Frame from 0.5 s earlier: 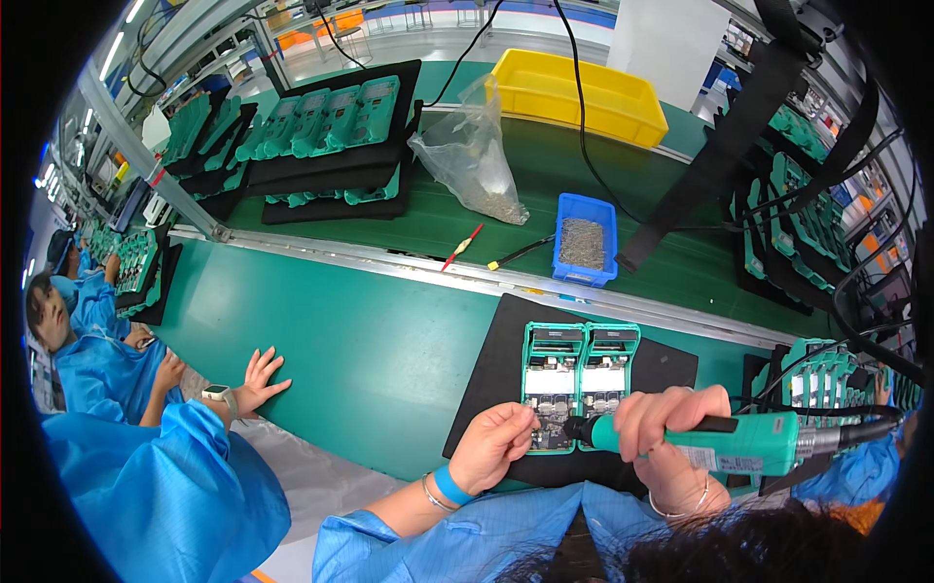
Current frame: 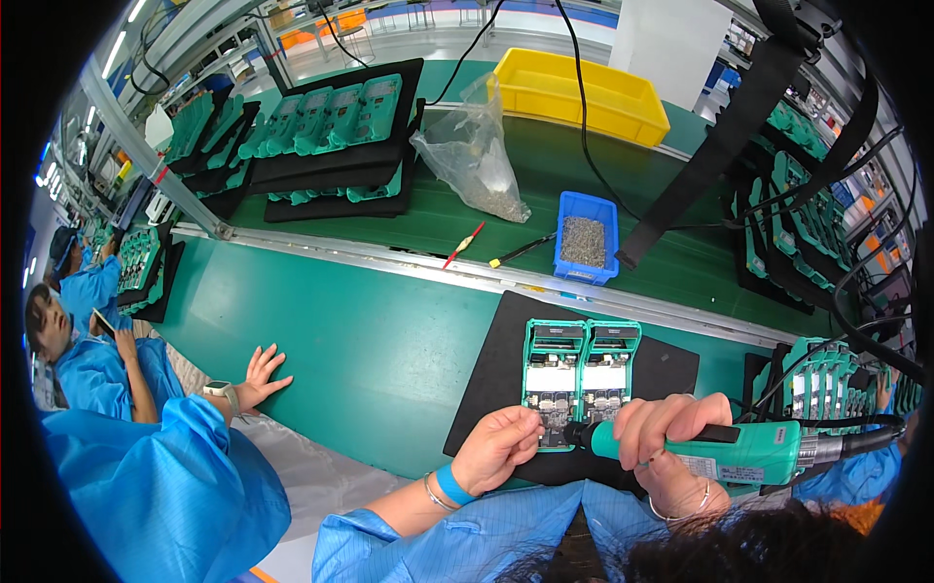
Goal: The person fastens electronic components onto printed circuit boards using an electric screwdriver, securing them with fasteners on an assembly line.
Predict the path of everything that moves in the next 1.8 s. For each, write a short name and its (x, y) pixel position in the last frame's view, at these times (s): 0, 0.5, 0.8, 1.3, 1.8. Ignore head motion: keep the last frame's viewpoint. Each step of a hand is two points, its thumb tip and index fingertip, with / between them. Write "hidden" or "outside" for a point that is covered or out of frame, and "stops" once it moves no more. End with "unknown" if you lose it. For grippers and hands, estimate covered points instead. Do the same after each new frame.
green electric screwdriver: (708, 447) (644, 386) (624, 372) (607, 364) (596, 362)
left hand: (533, 413)/(531, 431) (481, 397)/(491, 395) (475, 398)/(482, 398) (477, 398)/(487, 399) (481, 401)/(492, 401)
right hand: (646, 457)/(684, 431) (584, 381)/(610, 356) (562, 371)/(580, 343) (537, 366)/(551, 347) (531, 367)/(547, 348)

